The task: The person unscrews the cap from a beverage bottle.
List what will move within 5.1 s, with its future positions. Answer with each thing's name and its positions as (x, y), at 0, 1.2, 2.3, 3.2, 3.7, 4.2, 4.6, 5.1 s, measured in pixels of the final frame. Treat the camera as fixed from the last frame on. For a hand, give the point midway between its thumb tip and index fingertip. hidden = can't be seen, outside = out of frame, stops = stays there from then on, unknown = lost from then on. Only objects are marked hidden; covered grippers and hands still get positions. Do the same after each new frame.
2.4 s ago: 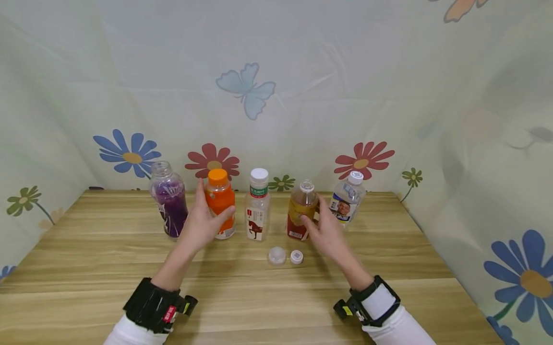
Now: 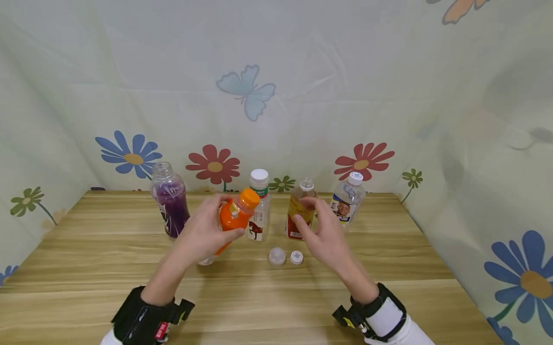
orange juice bottle: (226, 228) (251, 242) (255, 239) (258, 238) (257, 238) (261, 241) stops
orange bottle cap: (250, 198) (282, 231) (289, 225) (291, 223) (291, 222) (298, 224) (298, 225) hidden
left hand: (244, 214) (269, 239) (266, 237) (268, 237) (268, 235) (272, 239) stops
right hand: (301, 208) (280, 229) (289, 222) (290, 220) (291, 220) (295, 224) (301, 227) (308, 225)

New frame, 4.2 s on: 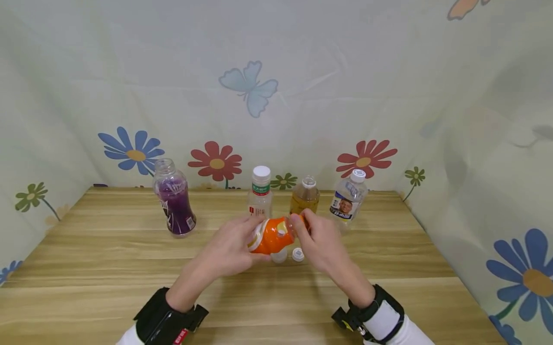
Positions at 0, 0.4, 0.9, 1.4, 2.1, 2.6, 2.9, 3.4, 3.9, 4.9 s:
left hand: (274, 236) (276, 237) (273, 237) (269, 238) (268, 240) (269, 243) (268, 244) (264, 239) (266, 234) (263, 232)
right hand: (297, 221) (303, 224) (310, 223) (307, 225) (308, 226) (303, 226) (302, 226) (298, 219) (297, 214) (295, 216)

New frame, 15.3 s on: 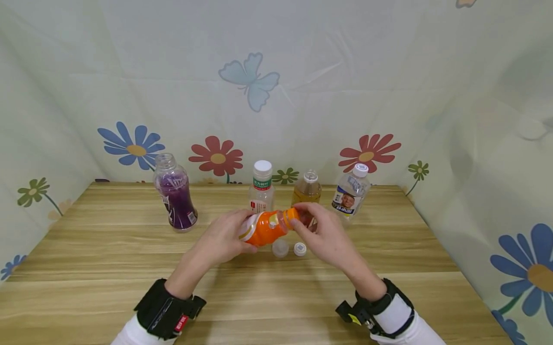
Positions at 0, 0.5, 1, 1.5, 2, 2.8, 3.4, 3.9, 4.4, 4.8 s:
orange juice bottle: (254, 230) (254, 230) (254, 229) (254, 230) (253, 229) (243, 216) (235, 206) (226, 202) (222, 201) (221, 199)
orange bottle cap: (292, 216) (292, 217) (292, 215) (293, 214) (294, 214) (303, 216) (307, 233) (312, 242) (313, 247) (310, 248)
left hand: (262, 231) (262, 231) (262, 231) (263, 231) (262, 230) (250, 218) (243, 208) (235, 203) (228, 201) (225, 198)
right hand: (295, 214) (295, 216) (295, 214) (295, 212) (296, 214) (304, 214) (308, 232) (315, 241) (316, 245) (311, 247)

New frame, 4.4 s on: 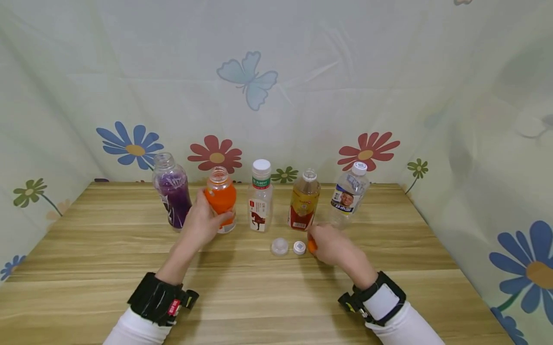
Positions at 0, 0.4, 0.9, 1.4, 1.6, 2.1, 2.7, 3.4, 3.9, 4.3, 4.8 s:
left hand: (228, 200) (225, 198) (223, 193) (224, 192) (226, 190) (231, 187) (243, 184) (261, 198) (262, 200) (264, 198) (264, 195)
right hand: (315, 244) (310, 246) (306, 245) (305, 234) stops

